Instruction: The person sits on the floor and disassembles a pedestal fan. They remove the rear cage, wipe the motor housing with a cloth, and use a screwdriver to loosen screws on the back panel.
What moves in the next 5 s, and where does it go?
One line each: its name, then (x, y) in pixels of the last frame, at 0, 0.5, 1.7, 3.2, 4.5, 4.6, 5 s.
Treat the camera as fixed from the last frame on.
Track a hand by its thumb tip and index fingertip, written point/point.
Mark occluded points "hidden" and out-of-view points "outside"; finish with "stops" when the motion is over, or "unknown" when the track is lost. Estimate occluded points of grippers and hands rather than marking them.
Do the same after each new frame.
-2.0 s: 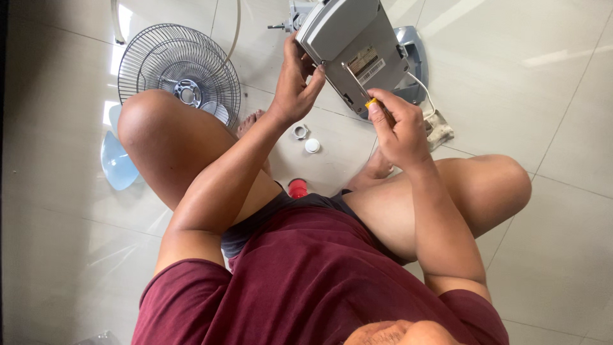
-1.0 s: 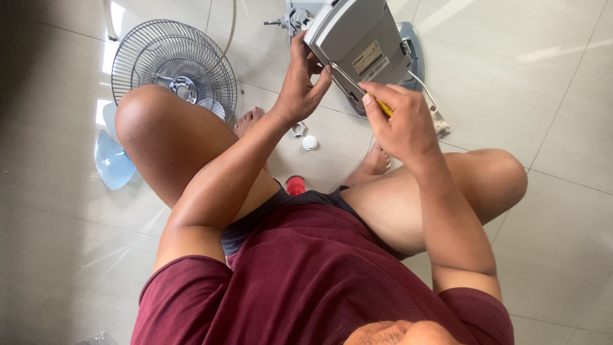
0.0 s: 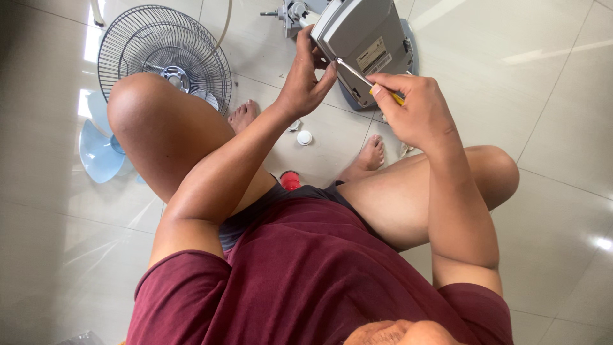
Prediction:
yellow-handled screwdriver: (379, 89) (380, 90) (379, 88) (369, 77) (372, 75) (374, 76) (366, 70)
right hand: (374, 88)/(369, 77) (376, 90)/(370, 80) (372, 88)/(368, 77) (372, 86)/(376, 84) (366, 81)/(382, 59) (370, 80)/(384, 81) (369, 75)/(367, 67)

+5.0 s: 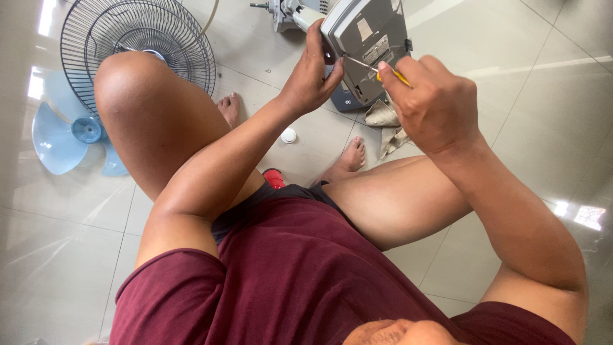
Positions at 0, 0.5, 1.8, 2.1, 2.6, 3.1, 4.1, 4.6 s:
right hand: (385, 79)/(384, 71) (381, 84)/(387, 67) (383, 81)/(386, 68) (379, 81)/(386, 67) (384, 78)/(385, 72) (380, 79)/(388, 82) (382, 87)/(386, 73) (383, 86)/(390, 81)

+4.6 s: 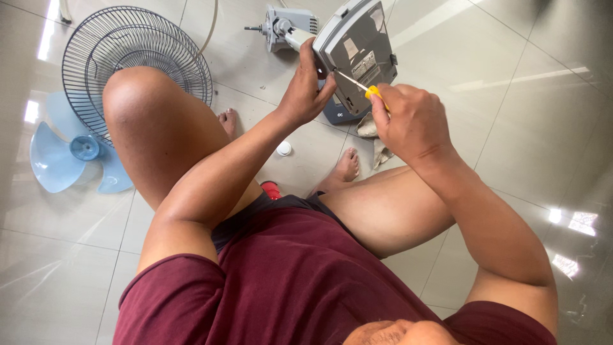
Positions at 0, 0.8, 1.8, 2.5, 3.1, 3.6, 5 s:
right hand: (371, 97)/(377, 93) (370, 99)/(380, 82) (371, 98)/(375, 86) (371, 98)/(377, 96) (374, 92)/(379, 90) (376, 92)/(386, 101) (369, 103)/(383, 82)

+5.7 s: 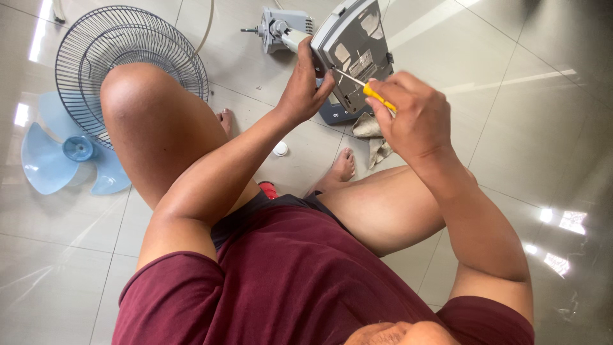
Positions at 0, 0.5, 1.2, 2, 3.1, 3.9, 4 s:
yellow-handled screwdriver: (371, 89) (371, 88) (378, 89) (397, 88) (368, 73) stops
left hand: (332, 73)/(314, 35) (333, 74)/(313, 37) (334, 74)/(316, 37) (335, 71)/(318, 35) (339, 76)/(325, 41) stops
right hand: (370, 96)/(370, 85) (370, 96)/(373, 83) (376, 101)/(388, 73) (398, 96)/(398, 84) (347, 70)/(349, 77) stops

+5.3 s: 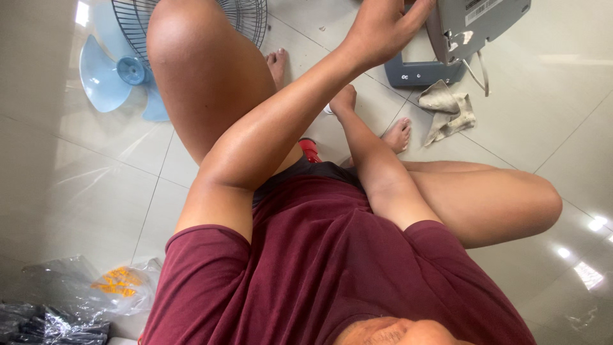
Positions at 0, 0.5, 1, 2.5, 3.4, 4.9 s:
yellow-handled screwdriver: hidden (358, 109) (545, 42) (456, 115) (456, 116) (452, 108)
gray fan body with back panel and motor: (471, 19) (466, 20) (468, 4) (459, 5) (460, 14) (444, 22)
left hand: outside/(420, 9) outside outside (421, 57)/outside (422, 68)/outside (419, 75)/(420, 34)
right hand: (329, 84)/(334, 90) (357, 116)/(357, 116) (499, 35)/(544, 14) (444, 114)/(458, 92) (447, 113)/(454, 90) (446, 112)/(454, 116)

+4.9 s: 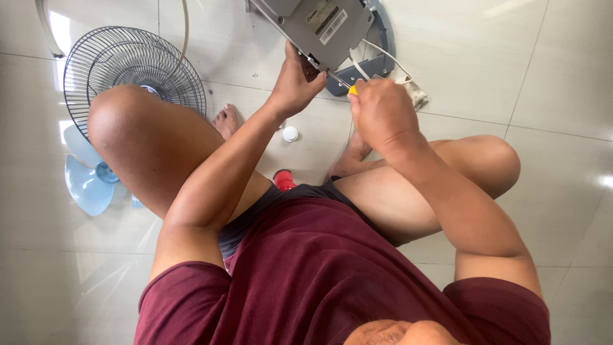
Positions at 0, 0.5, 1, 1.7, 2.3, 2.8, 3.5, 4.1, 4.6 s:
yellow-handled screwdriver: (352, 90) (345, 82) (363, 85) (353, 89) (357, 85) (344, 82) (361, 78) (347, 83) (351, 77)
right hand: (349, 95)/(359, 96) (356, 88)/(355, 79) (356, 85)/(370, 72) (355, 94)/(358, 85) (354, 86)/(358, 87) (355, 86)/(354, 79) (363, 78)/(366, 68) (350, 92)/(354, 77) (352, 85)/(349, 74)

